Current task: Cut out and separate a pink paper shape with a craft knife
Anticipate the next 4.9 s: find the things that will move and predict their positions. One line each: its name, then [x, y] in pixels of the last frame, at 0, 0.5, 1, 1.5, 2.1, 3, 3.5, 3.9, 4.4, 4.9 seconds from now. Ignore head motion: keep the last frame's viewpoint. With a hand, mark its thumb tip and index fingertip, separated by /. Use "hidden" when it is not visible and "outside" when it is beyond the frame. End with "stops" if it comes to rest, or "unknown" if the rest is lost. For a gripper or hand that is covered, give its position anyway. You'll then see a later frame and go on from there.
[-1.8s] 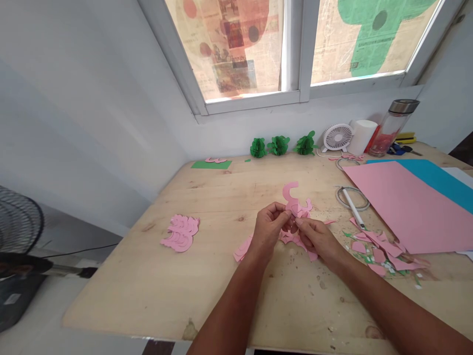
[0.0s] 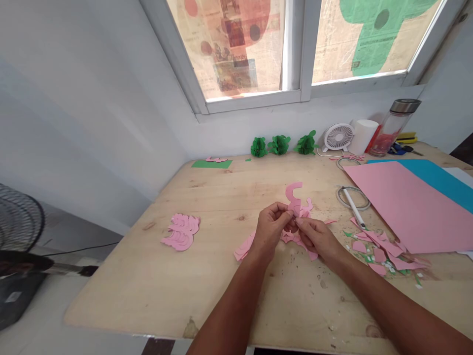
small dark craft snips: [298, 225] [298, 225] [298, 225] [298, 225] [298, 225] [298, 225] [316, 225] [316, 225] [312, 227] [311, 230]
right hand: [296, 219]/[303, 236] [296, 219]/[303, 236] [296, 218]/[302, 236] [296, 219]/[305, 236] [296, 219]/[302, 236] [297, 217]/[294, 232] [314, 207]/[303, 218] [312, 209]/[303, 218] [306, 212]/[300, 223] [303, 212]/[308, 233]

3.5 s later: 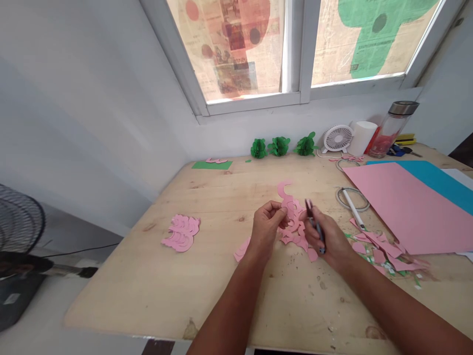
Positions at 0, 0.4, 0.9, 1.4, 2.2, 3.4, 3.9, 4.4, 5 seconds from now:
small dark craft snips: [316, 226] [315, 226] [311, 228] [310, 231] [306, 228] [301, 225] stops
right hand: [314, 208]/[303, 219] [311, 210]/[303, 219] [306, 213]/[300, 224] [303, 213]/[308, 234] [302, 217]/[297, 229] [299, 219]/[299, 234] [299, 218]/[294, 233] stops

